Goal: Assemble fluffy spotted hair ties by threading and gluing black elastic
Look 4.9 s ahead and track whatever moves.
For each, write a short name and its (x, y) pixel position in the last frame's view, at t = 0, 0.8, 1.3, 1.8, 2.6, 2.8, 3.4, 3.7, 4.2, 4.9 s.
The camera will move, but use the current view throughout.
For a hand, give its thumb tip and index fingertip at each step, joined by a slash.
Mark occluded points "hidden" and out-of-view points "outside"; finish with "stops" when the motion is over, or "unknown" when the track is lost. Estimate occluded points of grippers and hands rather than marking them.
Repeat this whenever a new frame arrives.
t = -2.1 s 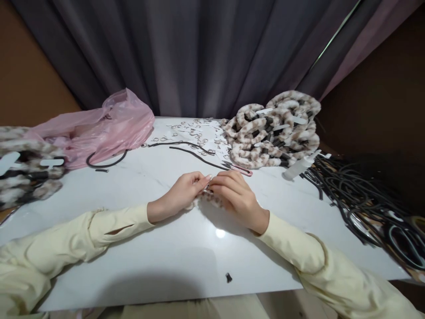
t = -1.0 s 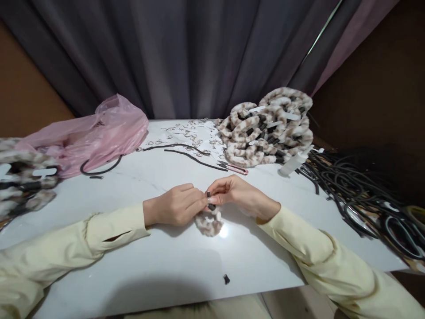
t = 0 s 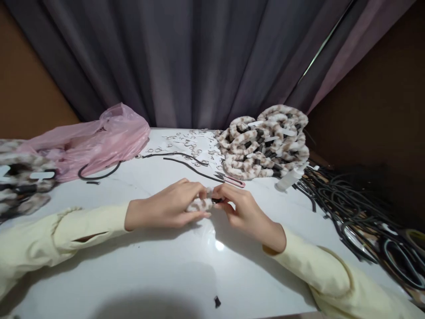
fluffy spotted hair tie: (201, 203) (194, 209) (192, 212) (191, 212) (192, 209) (192, 209) (190, 209) stops
white glue bottle: (290, 180) (290, 180) (290, 180) (290, 180) (290, 180) (290, 180) (290, 180) (290, 180) (272, 186) (235, 203)
left hand: (207, 208)/(204, 203) (211, 206)/(212, 215) (213, 198)/(213, 216) (210, 195)/(210, 216) (212, 194)/(208, 204) (212, 194)/(208, 205) (210, 196)/(207, 203) (209, 197)/(207, 203) (209, 195)/(206, 203) (210, 193)/(207, 202)
right hand: (218, 202)/(214, 203) (217, 209)/(215, 190) (215, 215)/(209, 197) (215, 214)/(210, 198) (210, 206)/(216, 215) (210, 208)/(212, 218) (219, 207)/(219, 211) (282, 189)/(287, 198) (269, 193)/(270, 187) (231, 206)/(237, 206)

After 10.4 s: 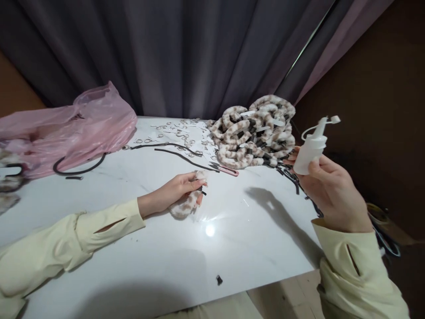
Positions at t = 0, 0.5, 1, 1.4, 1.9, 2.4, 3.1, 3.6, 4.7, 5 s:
white glue bottle: (311, 152) (279, 165) (277, 168) stops
pink thread snips: (225, 169) (225, 169) (225, 167) (236, 167) (214, 191) (213, 188) (210, 190) (211, 189) (210, 188) (207, 186)
left hand: (207, 180)/(207, 187) (207, 181)/(207, 187) (205, 180)/(202, 188) (201, 177)/(200, 185) (195, 171)/(195, 177) (195, 171)/(195, 178) (203, 175)/(201, 182) (202, 174)/(199, 183) (199, 171)/(198, 181) (198, 169)/(196, 179)
right hand: (304, 158)/(292, 154) (270, 171)/(274, 166) (225, 169)/(224, 170) (235, 163)/(231, 166) (212, 196)/(214, 201) (210, 192)/(212, 197) (215, 194)/(211, 195) (211, 195)/(208, 189) (209, 190)/(208, 194) (203, 188)/(203, 190)

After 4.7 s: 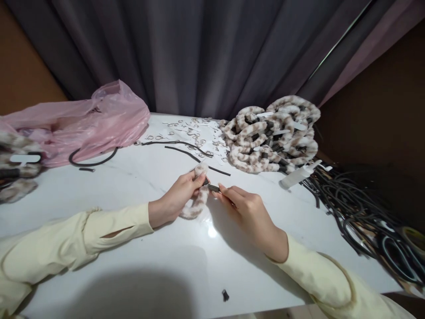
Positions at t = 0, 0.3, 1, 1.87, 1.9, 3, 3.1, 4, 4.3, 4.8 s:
pink thread snips: (222, 193) (218, 190) (218, 190) (219, 193) (219, 194) (226, 187) stops
right hand: (219, 194)/(217, 198) (213, 191)/(212, 193) (214, 190)/(216, 201) (215, 193)/(214, 197) (216, 192)/(215, 197) (218, 189)/(221, 198) (220, 189)/(225, 200) (215, 186)/(218, 197) (216, 185)/(218, 193) (218, 187)/(218, 194)

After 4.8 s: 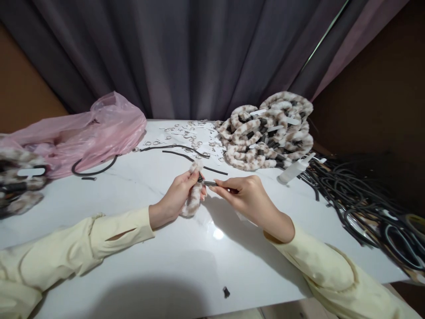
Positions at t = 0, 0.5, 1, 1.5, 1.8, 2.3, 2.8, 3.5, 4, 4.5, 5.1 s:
fluffy spotted hair tie: (192, 192) (191, 190) (192, 191) (191, 193) (191, 193) (190, 196) (185, 192) (170, 168) (157, 203) (156, 203) (141, 213)
pink thread snips: (220, 186) (215, 185) (218, 186) (215, 187) (216, 187) (210, 190) (228, 183) (250, 170) (252, 174) (255, 178) (255, 178)
black elastic cord: (193, 160) (193, 160) (193, 160) (193, 160) (193, 160) (193, 160) (193, 160) (193, 160) (193, 160) (171, 147) (173, 188)
left hand: (203, 169)/(203, 179) (201, 167)/(202, 176) (201, 168)/(202, 178) (202, 169)/(200, 177) (202, 170)/(201, 178) (202, 172)/(201, 179) (203, 174)/(206, 182) (150, 175)/(155, 172) (131, 191)/(139, 191) (132, 192)/(138, 191) (137, 183)/(148, 189)
right hand: (214, 187)/(215, 194) (210, 185)/(213, 195) (214, 185)/(219, 198) (210, 188)/(211, 191) (211, 189)/(212, 190) (206, 191)/(207, 191) (220, 185)/(223, 189) (245, 172)/(248, 175) (228, 165)/(230, 169) (168, 154)/(172, 153) (183, 145)/(176, 139)

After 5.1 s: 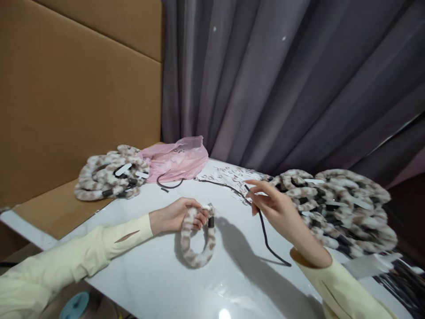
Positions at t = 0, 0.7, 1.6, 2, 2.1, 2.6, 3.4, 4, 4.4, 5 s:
fluffy spotted hair tie: (198, 236) (199, 260) (203, 236) (216, 246) (219, 249) (227, 216) (221, 232) stops
black elastic cord: (264, 230) (209, 223) (302, 211) (286, 239) (288, 240) (305, 251) (284, 252) (284, 254) (284, 254) (291, 258)
left hand: (202, 208)/(207, 216) (210, 225)/(214, 246) (226, 217)/(220, 228) (234, 217)/(236, 243) (238, 223)/(237, 243) (246, 226)/(243, 235) (239, 257)/(235, 258) (239, 264)/(236, 251) (242, 258)/(237, 255) (244, 252)/(237, 254)
right hand: (251, 194)/(243, 187) (199, 223)/(203, 228) (293, 178)/(293, 166) (251, 229)/(244, 229) (250, 228)/(241, 227) (267, 228)/(265, 228) (252, 250)/(241, 250) (253, 256)/(241, 256) (253, 256)/(241, 255) (259, 254)/(245, 249)

